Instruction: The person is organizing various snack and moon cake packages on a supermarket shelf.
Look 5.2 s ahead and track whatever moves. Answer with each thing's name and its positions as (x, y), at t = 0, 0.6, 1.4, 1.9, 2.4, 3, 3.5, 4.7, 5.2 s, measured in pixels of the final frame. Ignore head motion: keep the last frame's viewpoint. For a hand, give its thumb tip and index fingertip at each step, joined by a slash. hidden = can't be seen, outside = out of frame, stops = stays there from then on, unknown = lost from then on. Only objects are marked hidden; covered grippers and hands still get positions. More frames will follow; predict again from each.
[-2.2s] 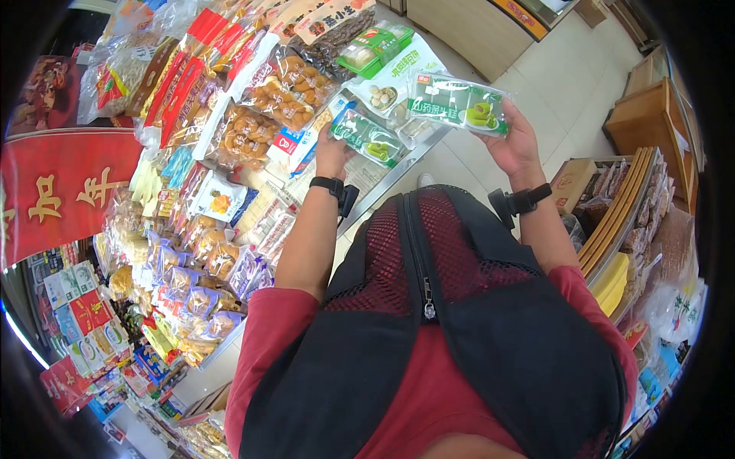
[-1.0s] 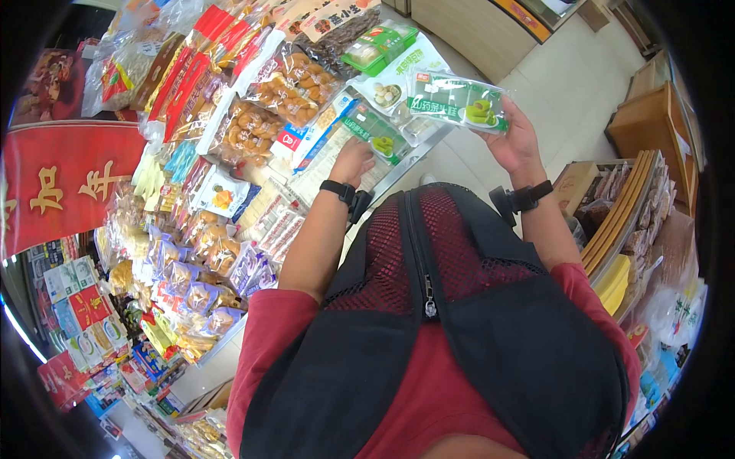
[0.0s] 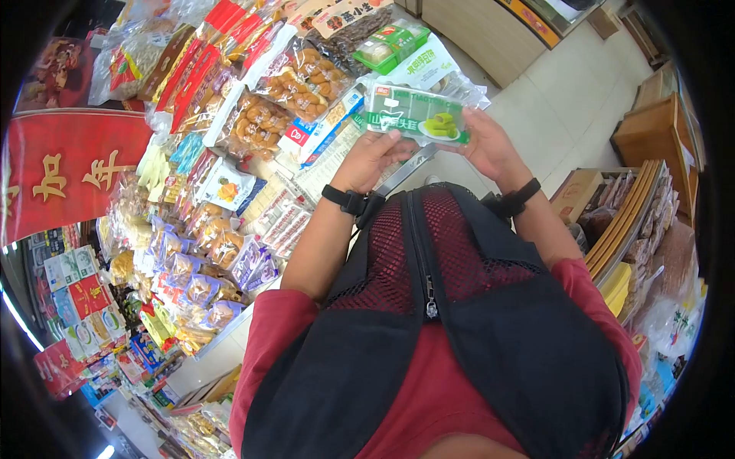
green yam cake pack: (417, 115) (367, 132) (377, 133) (380, 131) stops
left hand: (398, 131)/(408, 124) (340, 127)/(350, 126) (351, 128)/(363, 130) (360, 124)/(367, 127) (369, 129)/(371, 138) (375, 131)/(377, 141) (375, 138)/(375, 143) (244, 265)/(238, 273) (243, 268)/(245, 264)
right hand: (467, 105)/(447, 99) (453, 123)/(444, 117) (470, 122)/(459, 118) (475, 121)/(464, 119) (480, 120)/(470, 117) (483, 111)/(471, 109) (470, 105)/(455, 105) (316, 183)/(310, 183) (311, 189)/(306, 188)

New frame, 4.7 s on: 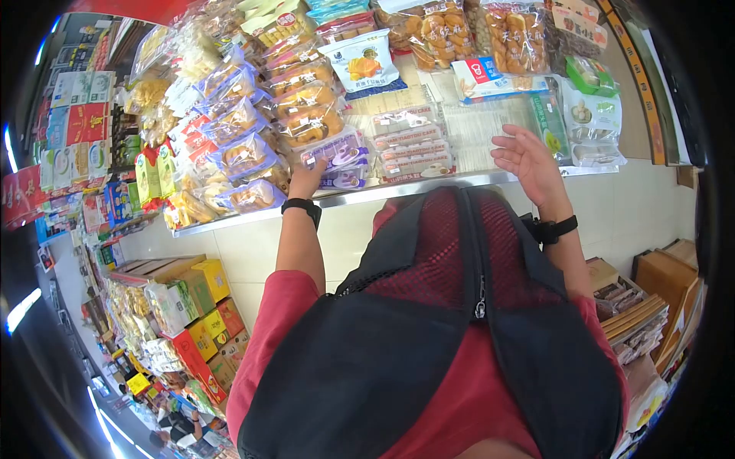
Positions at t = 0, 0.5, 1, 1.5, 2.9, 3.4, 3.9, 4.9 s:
purple yam cake pack: (341, 176) (341, 164) (336, 173) (279, 169) (489, 119) (519, 136) (522, 135) (530, 110)
purple yam cake pack: hidden hidden hidden hidden (564, 188) (588, 216) (591, 216) (548, 162)
purple yam cake pack: (334, 150) (331, 148) (330, 153) (306, 130) (581, 178) (605, 209) (607, 212) (575, 173)
left hand: (324, 155)/(303, 161) (317, 158)/(318, 155) (315, 167)/(308, 154) (262, 170)/(252, 141) (469, 88)/(477, 90) (515, 111)/(514, 112) (516, 125)/(511, 113) (531, 135)/(535, 132)
right hand: (521, 132)/(505, 125) (516, 133)/(500, 126) (499, 126)/(483, 121) (491, 106)/(466, 101) (598, 201)/(592, 188) (619, 234)/(615, 219) (622, 237)/(618, 220) (599, 194)/(592, 175)

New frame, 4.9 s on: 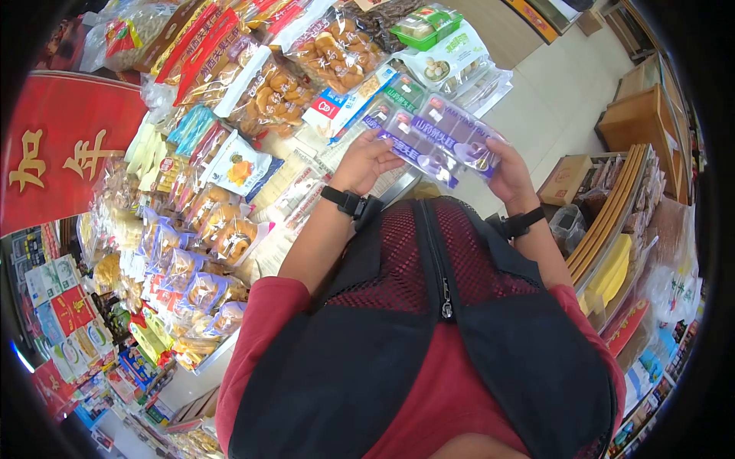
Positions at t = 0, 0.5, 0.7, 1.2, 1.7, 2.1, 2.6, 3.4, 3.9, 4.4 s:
purple yam cake pack: (418, 150) (388, 133) (391, 131) (394, 130) (380, 118) hidden hidden hidden hidden hidden
purple yam cake pack: (457, 133) (475, 127) (477, 129) (464, 131) (437, 132) (391, 134) (396, 129) (397, 128) (396, 128) (391, 127)
left hand: (391, 137)/(395, 129) (364, 124)/(366, 123) (375, 127)/(377, 123) (392, 134)/(396, 135) (392, 134)/(397, 137) (372, 133)/(376, 135) (385, 132)/(383, 132) (388, 134)/(392, 140) (394, 136)/(400, 143) (339, 150)/(332, 144)
right hand: (488, 136)/(473, 123) (506, 135)/(491, 122) (508, 135)/(494, 123) (498, 131)/(480, 121) (469, 130)/(451, 119) (438, 147)/(431, 139) (445, 147)/(439, 143) (440, 154)/(439, 137) (438, 149)/(428, 130) (441, 144)/(431, 127)

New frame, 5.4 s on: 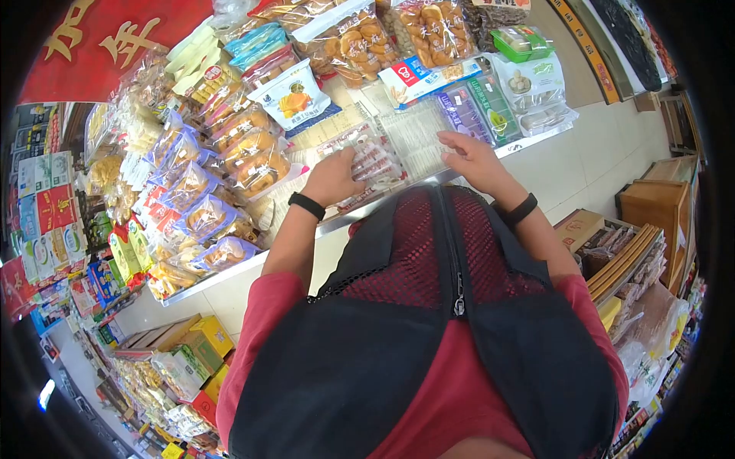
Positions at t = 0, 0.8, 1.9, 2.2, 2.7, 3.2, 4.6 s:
dark red yam cake pack: (346, 141) (355, 145) (417, 139) (416, 139) (433, 132) (436, 133) (452, 168)
dark red yam cake pack: hidden (450, 152) (543, 154) (545, 154) (542, 152) (543, 156) (497, 145)
left hand: (362, 182)/(350, 158) (353, 119)/(339, 111) (396, 145)/(397, 119) (392, 137)/(385, 124) (408, 122)/(407, 100) (420, 134)/(417, 122) (486, 122)/(476, 98)
right hand: (445, 154)/(441, 133) (479, 144)/(467, 124) (572, 166)/(561, 152) (573, 166)/(562, 152) (572, 165)/(561, 151) (573, 170)/(562, 155) (526, 139)/(502, 131)

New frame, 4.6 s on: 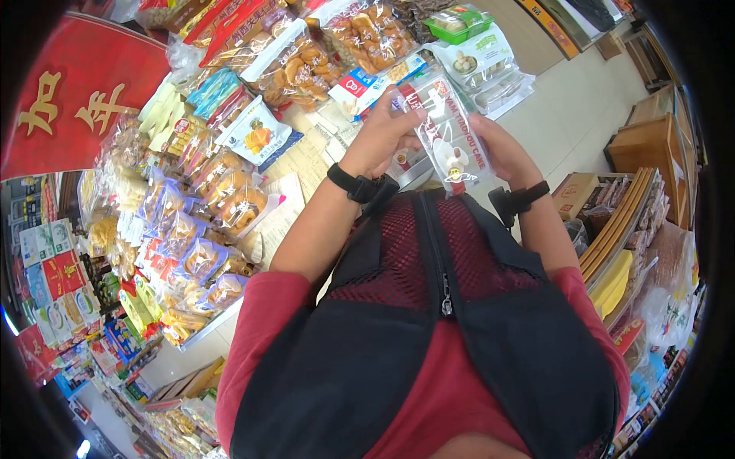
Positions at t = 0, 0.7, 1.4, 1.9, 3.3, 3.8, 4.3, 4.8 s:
dark red yam cake pack: (444, 130) (384, 128) (392, 136) (393, 135) hidden hidden hidden hidden
dark red yam cake pack: hidden (484, 119) (485, 121) (471, 119) (385, 137) (392, 135) stops
dark red yam cake pack: hidden hidden hidden hidden (468, 116) (468, 121) (460, 120) (431, 120)
left hand: (423, 110)/(413, 90) (365, 117)/(366, 113) (383, 141)/(385, 145) (388, 143)/(390, 153) (379, 135)/(379, 138) (385, 130)/(382, 146) (382, 132)/(382, 148) (375, 137)/(373, 149)
right hand: (470, 115)/(448, 115) (498, 114)/(484, 107) (500, 114)/(484, 107) (486, 110)/(473, 106) (482, 112)/(472, 108) (482, 117)/(471, 113) (476, 115)/(465, 111) (452, 116)/(440, 113)

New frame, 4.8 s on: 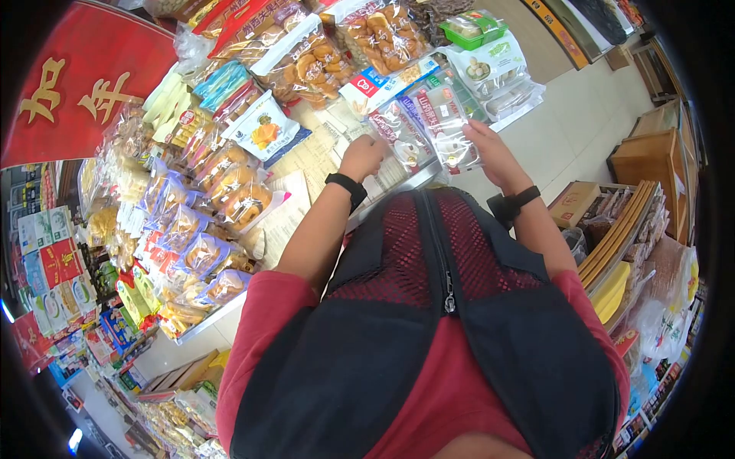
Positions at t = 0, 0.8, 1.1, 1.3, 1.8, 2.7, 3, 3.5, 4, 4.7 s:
dark red yam cake pack: (446, 127) (403, 137) stops
left hand: (385, 138)/(382, 150) (393, 137)/(391, 146) (392, 138)/(390, 147) (394, 137)/(388, 148) (392, 135)/(383, 143) (394, 143)/(395, 147) (405, 146)/(394, 155) (377, 213)/(358, 207) (320, 282)/(296, 266) (300, 278)/(280, 268)
right hand: (465, 123)/(452, 119) (450, 136)/(450, 120) (451, 154)/(446, 134) (452, 154)/(445, 133) (455, 150)/(445, 130) (473, 145)/(461, 128) (476, 148)/(463, 131) (448, 171)/(435, 156) (357, 235)/(348, 215) (341, 206)/(361, 200)

